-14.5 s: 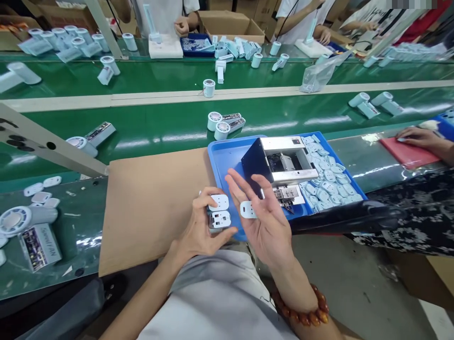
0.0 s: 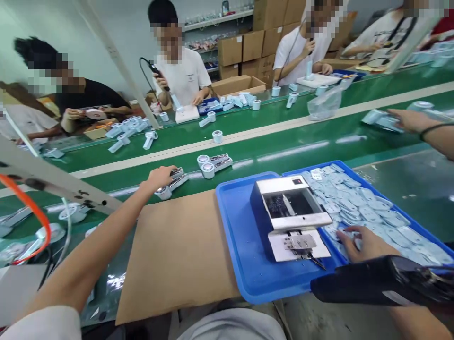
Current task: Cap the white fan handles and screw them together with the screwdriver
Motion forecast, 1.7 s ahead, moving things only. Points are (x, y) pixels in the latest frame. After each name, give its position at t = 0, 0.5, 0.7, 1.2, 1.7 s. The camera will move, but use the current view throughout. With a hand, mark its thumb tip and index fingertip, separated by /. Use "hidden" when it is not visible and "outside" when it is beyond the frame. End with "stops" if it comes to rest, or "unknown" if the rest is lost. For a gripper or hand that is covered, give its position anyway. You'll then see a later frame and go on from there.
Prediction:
pair of white fan handles: hidden (176, 183) (182, 182) (226, 265) (225, 265)

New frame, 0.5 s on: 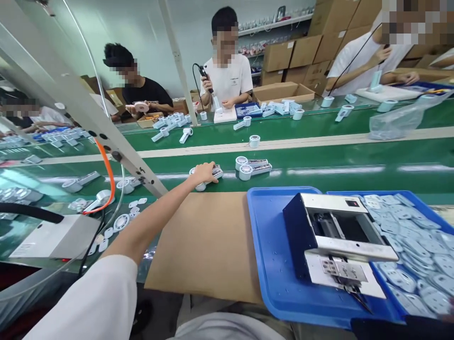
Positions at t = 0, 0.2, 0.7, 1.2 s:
pair of white fan handles: (208, 176) (218, 175) (255, 263) (255, 262)
left hand: (218, 174)/(215, 168) (228, 185)/(221, 159) (266, 284)/(255, 239) (264, 277)/(252, 251)

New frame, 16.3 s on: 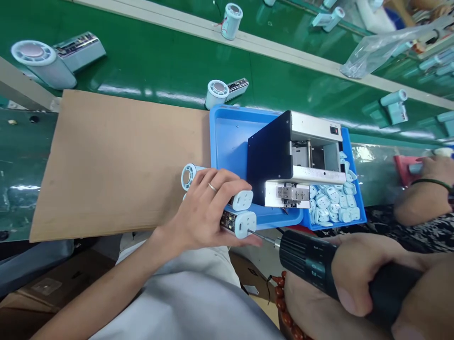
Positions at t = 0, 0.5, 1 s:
pair of white fan handles: (221, 201) (220, 204) (168, 82)
white oval end cap: (243, 200) (241, 202) (202, 77)
white oval end cap: (245, 224) (242, 224) (204, 100)
left hand: (267, 243)/(254, 190) (255, 229)/(250, 189) (194, 106)/(203, 73)

